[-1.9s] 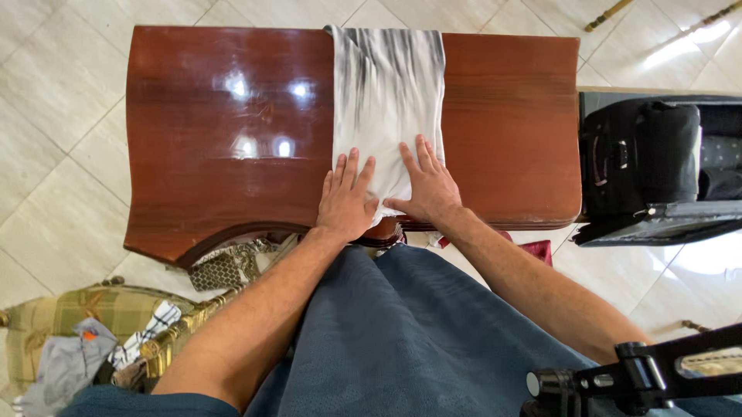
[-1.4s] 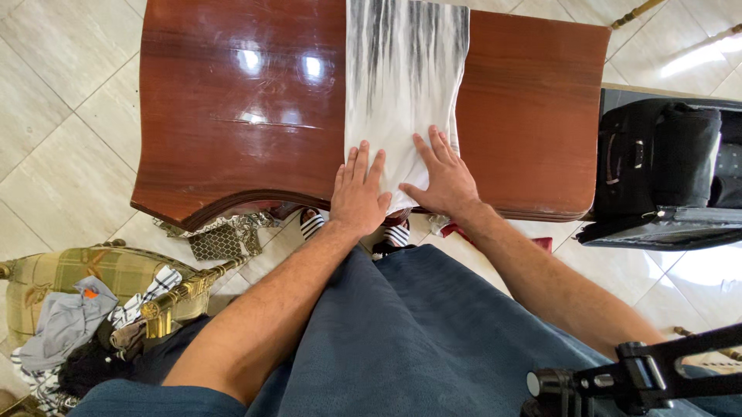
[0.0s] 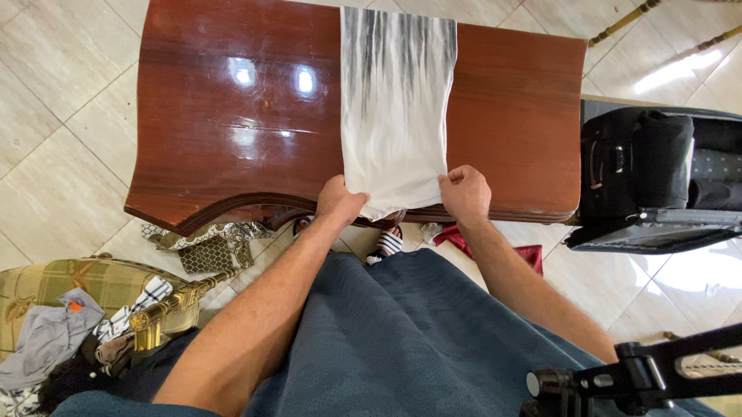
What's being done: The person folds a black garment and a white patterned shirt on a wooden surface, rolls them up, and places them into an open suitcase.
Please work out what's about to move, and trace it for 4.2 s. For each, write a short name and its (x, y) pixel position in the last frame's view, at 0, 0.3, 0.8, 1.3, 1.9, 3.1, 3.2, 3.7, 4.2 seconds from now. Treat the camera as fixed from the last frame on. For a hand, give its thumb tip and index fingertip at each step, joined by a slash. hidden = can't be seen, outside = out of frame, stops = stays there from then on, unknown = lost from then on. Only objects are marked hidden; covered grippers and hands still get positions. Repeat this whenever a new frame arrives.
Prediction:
left hand: (367, 196)/(359, 187) (370, 195)/(364, 178) (368, 170)/(359, 167) (357, 189)/(347, 185) (343, 216)/(368, 175) (345, 160)/(342, 170) (343, 158)/(339, 167) (353, 146)/(357, 145) (357, 166)/(356, 167)
right hand: (441, 178)/(448, 181) (433, 181)/(446, 180) (428, 182)/(437, 182) (433, 183)/(433, 189) (437, 179)/(426, 171) (426, 174)/(423, 174) (428, 173)/(423, 175) (431, 168)/(430, 160) (446, 167)/(437, 169)

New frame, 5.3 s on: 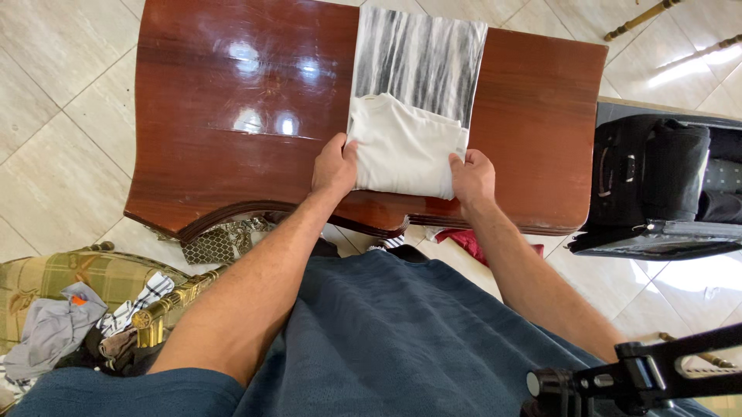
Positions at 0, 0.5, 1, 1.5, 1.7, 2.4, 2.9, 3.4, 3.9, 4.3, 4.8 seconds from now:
left hand: (355, 142)/(351, 146) (352, 153)/(348, 157) (354, 164)/(349, 165) (372, 147)/(352, 139) (372, 132)/(364, 132) (409, 169)/(413, 134) (413, 164)/(411, 124) (406, 152)/(410, 110) (404, 146)/(396, 100) (407, 154)/(414, 117) (411, 170)/(404, 114)
right hand: (452, 155)/(450, 160) (449, 160)/(459, 159) (448, 167)/(461, 167) (411, 180)/(414, 157) (406, 188)/(412, 156) (412, 175)/(425, 141) (418, 163)/(433, 126) (414, 151)/(421, 115) (422, 147)/(438, 113) stops

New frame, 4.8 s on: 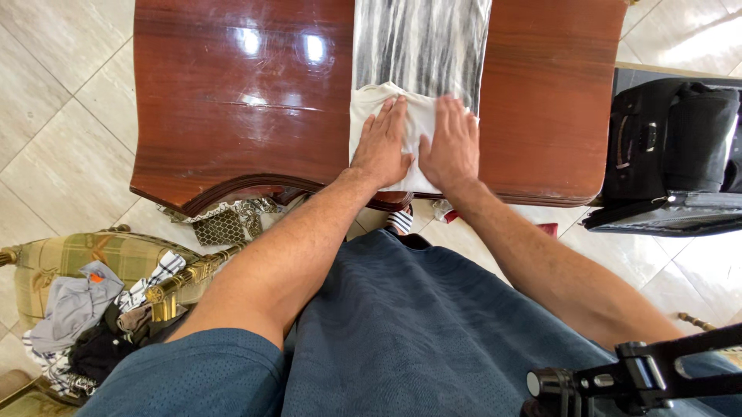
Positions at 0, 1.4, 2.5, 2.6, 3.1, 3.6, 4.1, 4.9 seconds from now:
white shirt with grey streaks: (417, 86) (417, 86) (417, 86) (402, 89) (413, 85) (412, 86) (411, 78) (408, 85)
left hand: (410, 158)/(402, 99) (400, 153)/(388, 99) (381, 194)/(379, 150) (380, 194)/(380, 150) (367, 170)/(368, 157) (363, 136)/(361, 132) (361, 121)/(358, 132) (411, 164)/(406, 126)
right hand: (423, 138)/(442, 99) (409, 148)/(440, 109) (430, 191)/(424, 154) (430, 184)/(424, 158) (447, 160)/(448, 160) (440, 173)/(451, 153) (459, 133)/(461, 148) (416, 161)/(423, 134)

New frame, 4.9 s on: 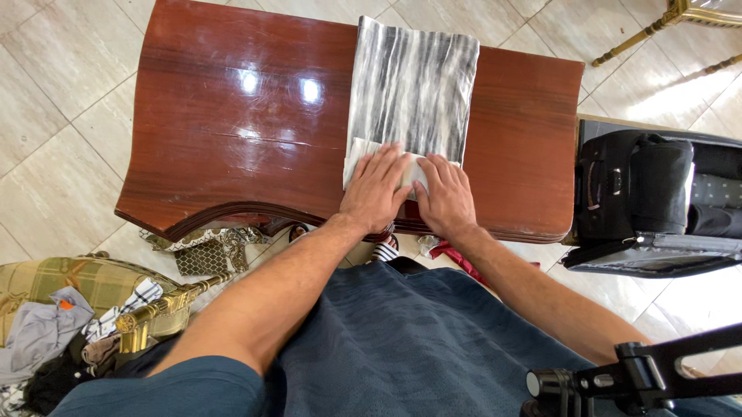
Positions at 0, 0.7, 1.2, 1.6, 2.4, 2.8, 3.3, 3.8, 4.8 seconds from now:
white shirt with grey streaks: (410, 114) (410, 121) (415, 134) (419, 131) (420, 125) (422, 128) (422, 127) (415, 137) (415, 137)
left hand: (411, 186)/(407, 151) (403, 218)/(405, 160) (387, 230)/(406, 174) (387, 209)/(390, 172) (378, 138)/(362, 147) (375, 139)/(363, 149) (373, 140)/(362, 148) (395, 151)/(377, 129) (411, 227)/(406, 152)
right hand: (417, 183)/(422, 159) (406, 215)/(426, 160) (436, 228)/(432, 182) (446, 211)/(449, 192) (471, 151)/(478, 148) (471, 152)/(476, 152) (469, 152)/(478, 151) (427, 171)/(440, 146) (424, 209)/(440, 156)

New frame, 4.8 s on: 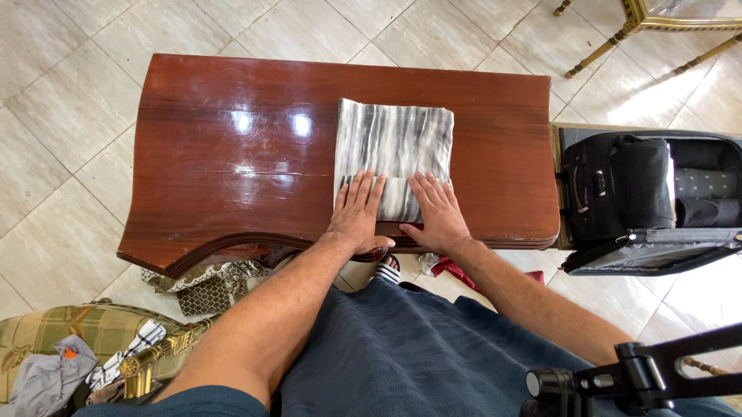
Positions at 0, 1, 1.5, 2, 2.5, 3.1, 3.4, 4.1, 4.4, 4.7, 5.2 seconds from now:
white shirt with grey streaks: (393, 161) (393, 161) (393, 161) (393, 161) (393, 161) (393, 161) (393, 161) (372, 154) (381, 144) (390, 144) (393, 143)
left hand: (391, 248)/(381, 176) (387, 243)/(381, 177) (376, 231)/(378, 175) (367, 232)/(375, 175) (356, 234)/(373, 177) (380, 233)/(375, 174) (379, 222)/(364, 171) (374, 220)/(357, 165) (359, 196)/(355, 163) (357, 150)/(342, 145) (354, 129)/(341, 141)
right hand: (403, 229)/(413, 177) (402, 237)/(413, 177) (403, 236)/(409, 180) (401, 235)/(406, 181) (413, 233)/(400, 181) (405, 231)/(403, 181) (406, 223)/(402, 179) (418, 207)/(406, 173) (425, 183)/(427, 164) (434, 150)/(437, 151) (435, 147)/(452, 145)

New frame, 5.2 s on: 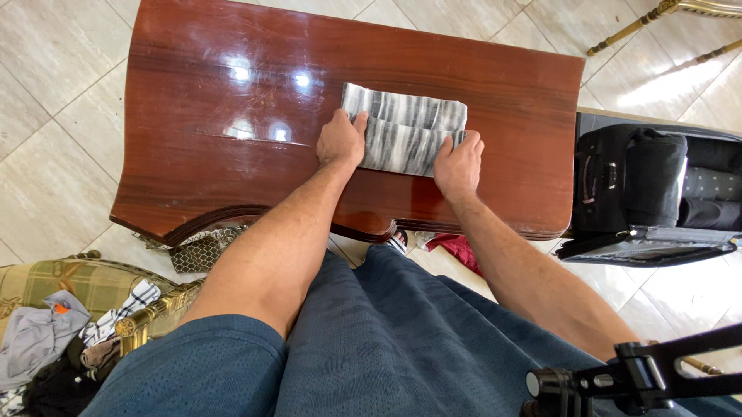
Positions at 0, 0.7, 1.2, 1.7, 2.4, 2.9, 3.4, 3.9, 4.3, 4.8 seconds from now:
white shirt with grey streaks: (402, 131) (387, 140) (391, 151) (395, 149) (388, 161) (386, 168) (397, 171) (394, 172) (403, 183) (459, 225)
left hand: (362, 114)/(346, 125) (376, 192)/(377, 134) (363, 180)/(363, 139) (350, 116)/(339, 129) (344, 128)/(334, 146) (338, 139)/(325, 149) (395, 174)/(385, 143) (388, 168)/(365, 135) (410, 208)/(406, 219) (474, 228)/(465, 233)
right hand: (446, 138)/(464, 136) (411, 186)/(420, 137) (434, 183)/(432, 154) (443, 147)/(447, 150) (429, 146)/(448, 159) (432, 147)/(445, 151) (408, 175)/(414, 152) (401, 201)/(413, 156) (416, 217)/(427, 175) (461, 265)/(478, 225)

